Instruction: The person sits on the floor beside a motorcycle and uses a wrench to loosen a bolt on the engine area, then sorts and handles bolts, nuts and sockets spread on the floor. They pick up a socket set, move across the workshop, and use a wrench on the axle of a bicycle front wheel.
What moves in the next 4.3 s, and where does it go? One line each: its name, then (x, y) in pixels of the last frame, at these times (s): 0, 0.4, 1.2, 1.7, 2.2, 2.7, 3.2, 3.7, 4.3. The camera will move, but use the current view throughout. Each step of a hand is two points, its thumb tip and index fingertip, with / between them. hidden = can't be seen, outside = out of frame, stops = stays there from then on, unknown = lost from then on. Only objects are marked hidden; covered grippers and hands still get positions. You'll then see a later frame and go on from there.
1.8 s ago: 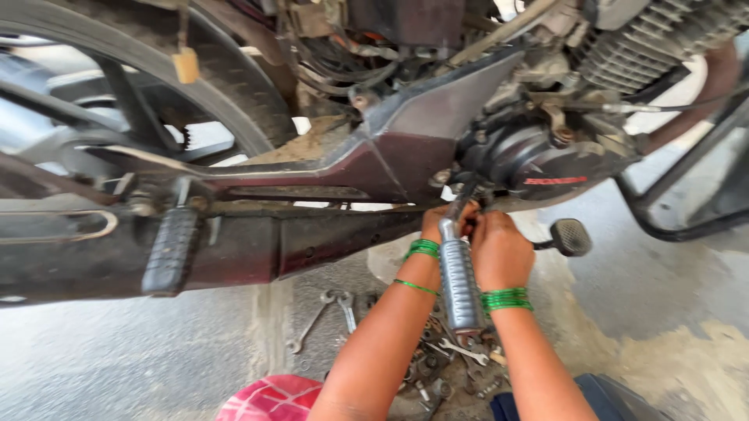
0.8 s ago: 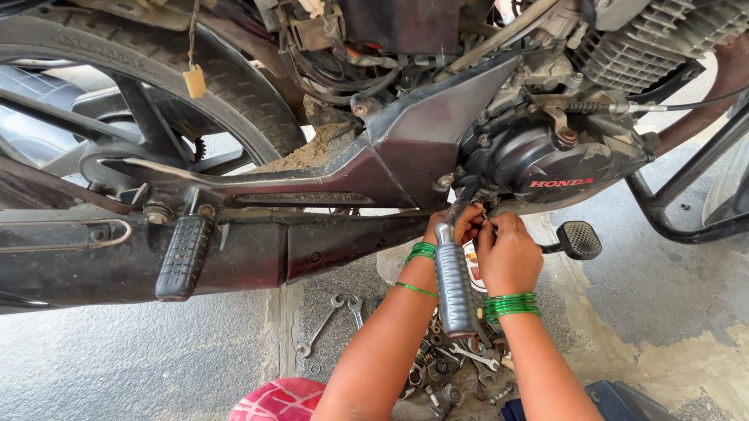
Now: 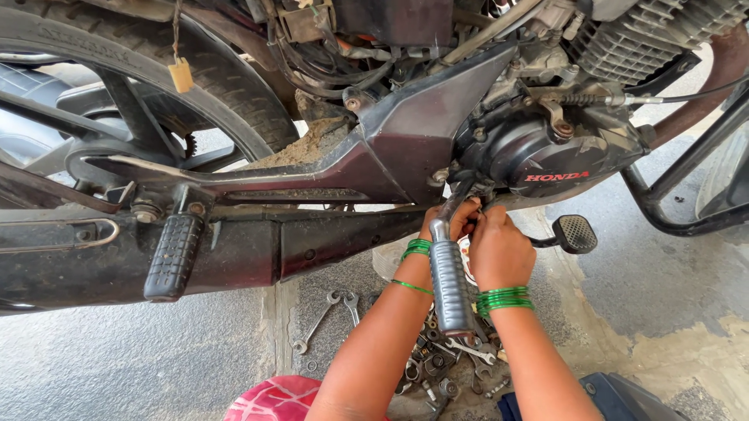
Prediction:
left hand: (476, 200)/(476, 211) (474, 198)/(478, 206) (475, 199)/(474, 209) (477, 198)/(474, 210) (478, 199)/(479, 208) (482, 199)/(476, 212) (477, 196)/(475, 204) (457, 234)/(458, 243) (378, 325)/(381, 331)
right hand: (481, 217)/(493, 225) (482, 214)/(490, 222) (483, 217)/(488, 215) (484, 214)/(488, 212) (486, 214)/(489, 212) (480, 217)/(490, 208) (488, 217)/(489, 211) (505, 314)/(501, 308) (458, 357)/(449, 339)

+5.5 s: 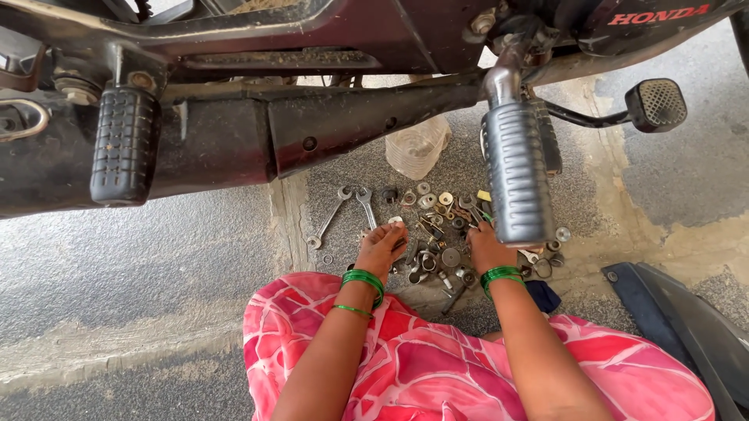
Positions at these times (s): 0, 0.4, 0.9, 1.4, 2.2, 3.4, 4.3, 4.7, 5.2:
white-tipped spark plug: hidden hidden hidden hidden hidden (431, 239) (440, 322) (443, 274) (368, 252)
left hand: (398, 224)/(401, 227) (398, 225)/(401, 227) (397, 224)/(402, 225) (422, 243)/(411, 221) (404, 229)/(398, 223) (415, 237)/(418, 228) (424, 334)/(415, 324) (428, 306)/(425, 284) (370, 258)/(368, 241)
right hand: (478, 247)/(472, 243) (481, 243)/(476, 237) (483, 240)/(479, 239) (446, 236)/(445, 233) (461, 253)/(456, 249) (450, 223)/(438, 234) (447, 321)/(446, 317) (447, 271)/(451, 275) (545, 227)/(543, 225)

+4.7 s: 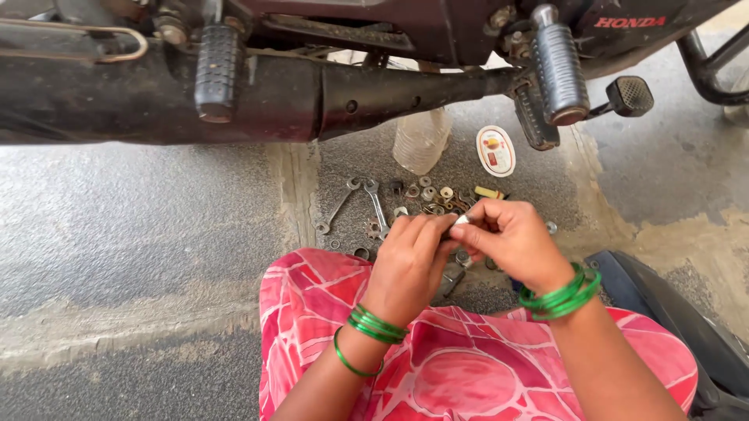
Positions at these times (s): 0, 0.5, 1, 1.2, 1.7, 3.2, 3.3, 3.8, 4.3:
small thin wrench: hidden hidden hidden (481, 237) (476, 215) (436, 224) (436, 224) (435, 222) (428, 223)
white-tipped spark plug: (460, 222) (380, 227) (384, 233) (390, 233) (408, 229) (423, 241) (427, 242) (426, 241) (420, 236)
left hand: (451, 243)/(450, 220) (382, 231)/(380, 218) (388, 236)/(389, 229) (395, 235)/(394, 230) (417, 230)/(414, 223) (428, 244)/(424, 235) (430, 246)/(424, 238) (427, 237)/(423, 235) (419, 234)/(422, 255)
right hand: (460, 227)/(463, 232) (531, 223)/(529, 222) (495, 243)/(502, 227) (491, 249)/(502, 242) (476, 229)/(486, 229) (437, 230)/(435, 249) (436, 231)/(432, 252) (431, 232)/(431, 241) (426, 235)/(437, 244)

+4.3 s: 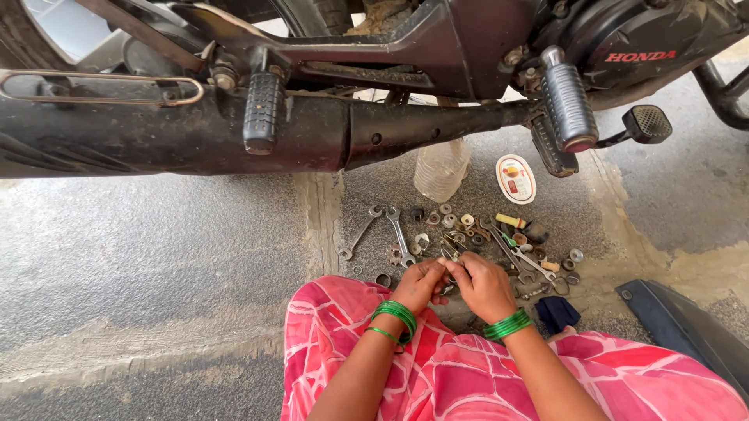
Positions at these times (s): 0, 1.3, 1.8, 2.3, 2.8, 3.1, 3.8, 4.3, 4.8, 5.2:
small thin wrench: (452, 249) (450, 250) (452, 247) (452, 244) (454, 245) (452, 245) (453, 244) (455, 243) (474, 264) (469, 266)
white-tipped spark plug: (444, 262) (448, 268) (447, 268) (445, 267) (449, 269) (448, 268) (447, 260) (461, 257) (466, 272) (460, 274)
left hand: (442, 261)/(445, 281) (448, 269)/(446, 286) (456, 272)/(445, 262) (452, 267)/(441, 265) (455, 273)/(446, 262) (453, 269)/(442, 267) (443, 263)/(438, 269) (457, 252)/(458, 264) (411, 257)/(391, 249) (409, 264)/(389, 249)
right hand: (450, 262)/(461, 270) (455, 262)/(460, 270) (457, 258)/(460, 269) (455, 259)/(462, 260) (462, 259)/(462, 273) (458, 261)/(459, 272) (455, 258)/(449, 260) (466, 255)/(467, 268) (470, 271)/(479, 272) (463, 274)/(471, 274)

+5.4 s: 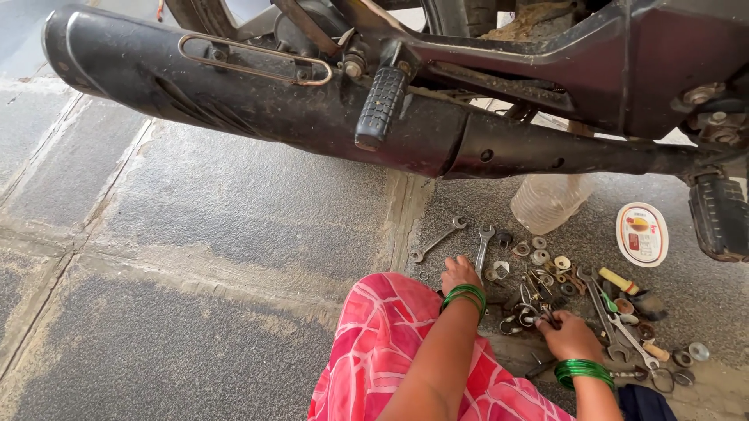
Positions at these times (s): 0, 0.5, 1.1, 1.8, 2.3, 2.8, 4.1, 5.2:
large silver open-end wrench: (482, 251) (482, 251) (483, 250) (490, 256) (490, 252) (527, 275) (529, 303) (524, 308)
small thin wrench: (548, 315) (541, 315) (540, 315) (541, 315) (548, 315) (566, 315) hidden hidden
left hand: (475, 287)/(460, 270) (481, 282)/(462, 263) (485, 277)/(463, 260) (488, 278)/(470, 268) (486, 271)/(481, 257) (516, 283)/(519, 287) (521, 272)/(519, 273) (473, 273)/(464, 251)
right hand: (537, 320)/(547, 323) (534, 323)/(546, 323) (533, 324)/(545, 324) (533, 323)/(545, 325) (536, 319)/(550, 320) (554, 320)/(564, 323) (535, 322)/(541, 317) (539, 323)/(541, 320)

